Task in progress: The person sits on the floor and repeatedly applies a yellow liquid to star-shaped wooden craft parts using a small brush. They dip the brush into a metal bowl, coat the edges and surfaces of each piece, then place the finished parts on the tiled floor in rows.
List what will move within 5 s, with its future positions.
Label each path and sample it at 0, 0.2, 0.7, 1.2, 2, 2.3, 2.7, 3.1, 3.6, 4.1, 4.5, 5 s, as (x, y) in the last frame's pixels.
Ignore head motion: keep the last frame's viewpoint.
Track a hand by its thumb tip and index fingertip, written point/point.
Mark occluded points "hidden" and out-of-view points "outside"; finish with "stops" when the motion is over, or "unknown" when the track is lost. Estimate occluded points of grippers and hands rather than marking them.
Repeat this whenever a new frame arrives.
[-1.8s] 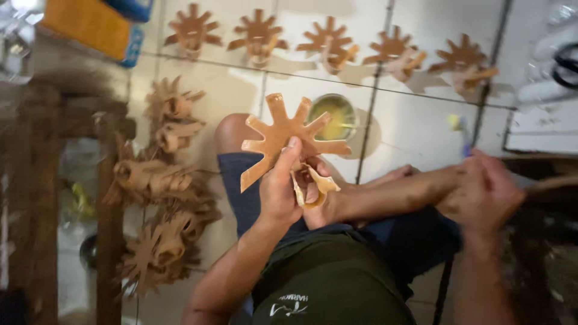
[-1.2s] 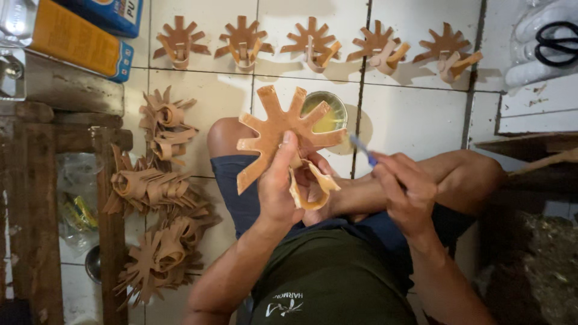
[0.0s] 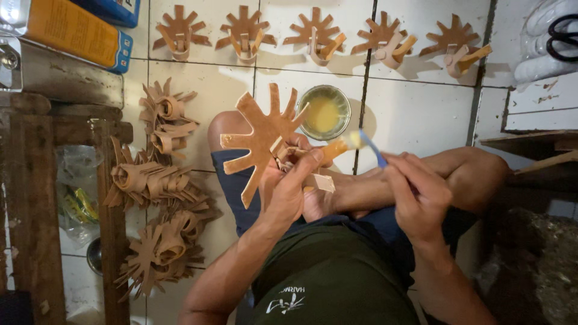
blue toothbrush: (373, 149) (369, 143) (487, 134) (471, 139) (467, 144) (464, 143) (477, 129) (441, 108) (416, 120) (342, 126) (296, 128) (282, 159)
tan star-shaped piece with strap: (274, 146) (283, 148) (326, 94) outside outside outside stops
tan star-shaped piece with strap: (169, 140) (169, 140) (169, 140) (169, 140) (169, 140) (169, 140) (169, 140) (169, 140) (166, 140) (213, 132) (269, 157) (272, 169)
left hand: (314, 155)/(304, 147) (322, 160)/(314, 151) (311, 94)/(325, 93) outside outside (426, 15)/(430, 5) (270, 117)/(262, 98) (209, 135)/(197, 116) (162, 136)/(163, 132) (217, 147)/(207, 128) (215, 166)/(191, 153) (258, 159)/(261, 150)
right hand: (388, 168)/(384, 158) (388, 159)/(385, 149) (490, 152)/(493, 145) (474, 156)/(473, 154) (474, 157)/(474, 151) (470, 157)/(469, 155) (484, 146)/(484, 143) (445, 124)/(443, 117) (420, 132)/(418, 125) (351, 139)/(343, 134) (290, 152)/(289, 149) (281, 168)/(278, 145)

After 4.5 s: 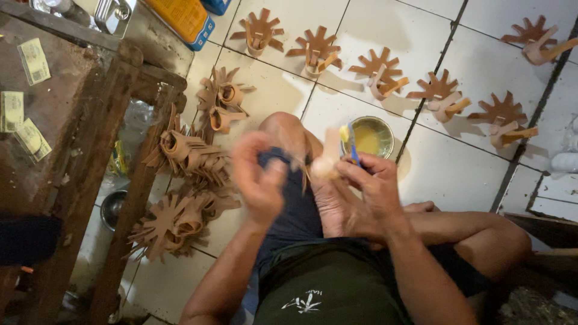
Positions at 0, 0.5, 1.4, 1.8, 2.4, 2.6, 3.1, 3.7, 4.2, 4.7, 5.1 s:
blue toothbrush: (352, 147) (338, 171) (370, 171) (367, 157) (389, 156) (374, 155) (431, 150) (422, 170) (395, 181) (391, 185) (390, 160)
tan star-shaped piece with strap: (318, 166) (322, 177) (332, 169) (341, 169) (332, 187) (332, 198) (332, 163) (335, 211) (358, 227) (342, 206) (331, 203)
left hand: (277, 159)/(264, 140) (310, 165)/(313, 157) (314, 160)/(321, 153) (331, 172)/(333, 161) (329, 183)/(329, 160) (330, 176)/(328, 149) (320, 168)/(320, 150) (330, 175)/(342, 173) (366, 214)/(366, 192) (348, 173)/(352, 172) (339, 176)/(338, 168)
right hand: (340, 167)/(339, 164) (332, 179)/(339, 157) (344, 189)/(350, 170) (344, 173)/(366, 137) (360, 175)/(369, 148) (360, 169)/(357, 159) (424, 171)/(407, 156) (400, 184)/(394, 168) (361, 196)/(374, 191) (399, 201)/(394, 180) (405, 180)/(404, 167)

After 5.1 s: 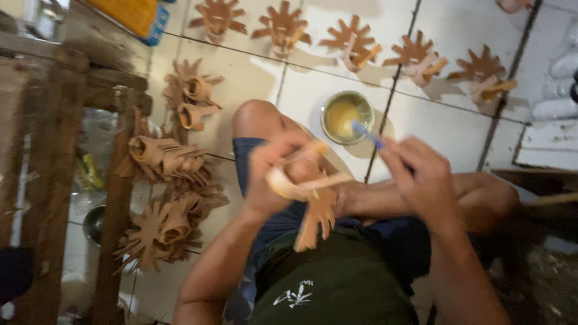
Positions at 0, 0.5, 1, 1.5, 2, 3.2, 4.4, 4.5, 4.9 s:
blue toothbrush: (368, 135) (356, 120) (447, 140) (391, 153) (434, 126) (395, 144) (401, 164) (414, 157) (414, 150)
tan star-shaped piece with strap: (312, 190) (283, 150) (323, 180) (332, 192) (348, 175) (343, 201) (341, 182) stops
left hand: (315, 160)/(314, 152) (260, 157)/(258, 139) (321, 144)/(329, 132) (342, 157)/(348, 137) (344, 173)/(345, 159) (342, 201)/(362, 183) (337, 182)/(356, 171) (337, 181)/(353, 172) (345, 177)/(357, 174)
right hand: (386, 154)/(384, 140) (362, 128)/(364, 128) (458, 163)/(452, 159) (408, 163)/(402, 151) (440, 145)/(435, 132) (419, 165)/(415, 151) (423, 181)/(417, 166) (429, 176)/(423, 164) (407, 167)/(404, 160)

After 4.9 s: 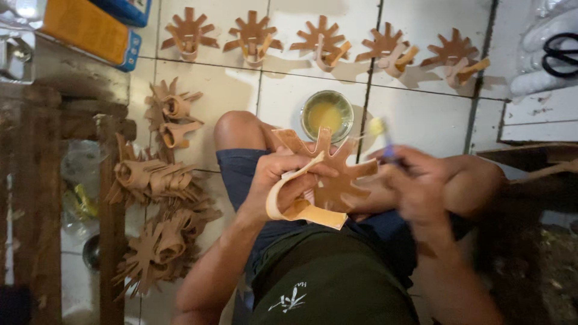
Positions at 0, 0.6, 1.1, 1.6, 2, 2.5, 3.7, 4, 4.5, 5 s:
blue toothbrush: (387, 143) (349, 137) (329, 118) (420, 118) (398, 141) (377, 140) (394, 148) (427, 124) (396, 151) (391, 159)
tan star-shaped piece with strap: (318, 181) (309, 183) (271, 171) (268, 160) (309, 160) (308, 168) (309, 160) (302, 155) (309, 153) (303, 138)
left hand: (319, 178)/(331, 173) (311, 190)/(314, 177) (277, 177)/(276, 160) (277, 167)/(279, 154) (316, 169)/(321, 156) (317, 174)/(327, 145) (318, 159)/(319, 128) (308, 153)/(319, 135) (309, 147)/(323, 131) (310, 134)/(330, 143)
right hand: (383, 160)/(378, 153) (353, 160)/(351, 147) (338, 124)/(339, 123) (429, 127)/(432, 122) (417, 158)/(418, 152) (396, 156)/(389, 142) (405, 167)/(399, 152) (429, 145)/(425, 131) (406, 168)/(400, 154) (410, 172)/(407, 159)

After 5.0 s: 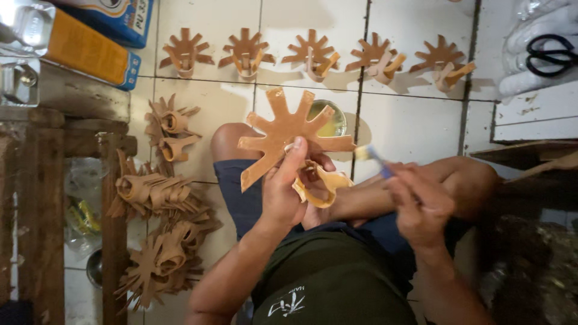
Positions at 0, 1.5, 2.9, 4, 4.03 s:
blue toothbrush: (379, 163) (423, 126) (456, 149) (446, 135) (446, 134)
tan star-shaped piece with strap: (292, 146) (232, 142) (345, 50) outside outside
left hand: (298, 142)/(318, 150) (268, 150)/(256, 138) (324, 56)/(333, 53) outside outside
right hand: (398, 175)/(394, 163) (429, 136)/(429, 129) (464, 164)/(463, 160) (453, 146)/(455, 143) (453, 146)/(454, 144)

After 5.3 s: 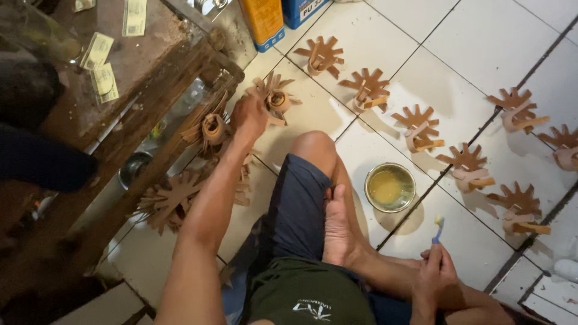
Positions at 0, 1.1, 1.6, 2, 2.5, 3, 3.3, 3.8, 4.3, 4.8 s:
blue toothbrush: (438, 233) (418, 204) (423, 223) (417, 233) (417, 233) (421, 237) (429, 203) (399, 195) (473, 253) (447, 238)
tan star-shaped piece with strap: (253, 117) (348, 215) (356, 256) (362, 260) (364, 262) (376, 250) (352, 231) (323, 188) (372, 236) (372, 247)
left hand: (264, 101)/(261, 94) (353, 209)/(359, 195) (377, 233)/(384, 230) (387, 233)/(389, 234) (398, 249)/(393, 237) (402, 220)/(405, 221) (370, 197)/(372, 197) (329, 169)/(328, 155) (404, 213)/(409, 205) (411, 224)/(423, 215)
right hand: (437, 239)/(434, 234) (403, 216)/(403, 204) (403, 230)/(401, 224) (403, 235)/(407, 235) (385, 247)/(397, 238) (427, 263)/(438, 243) (434, 224)/(439, 210) (407, 211)/(407, 207) (474, 278)/(481, 267) (453, 261)/(459, 245)

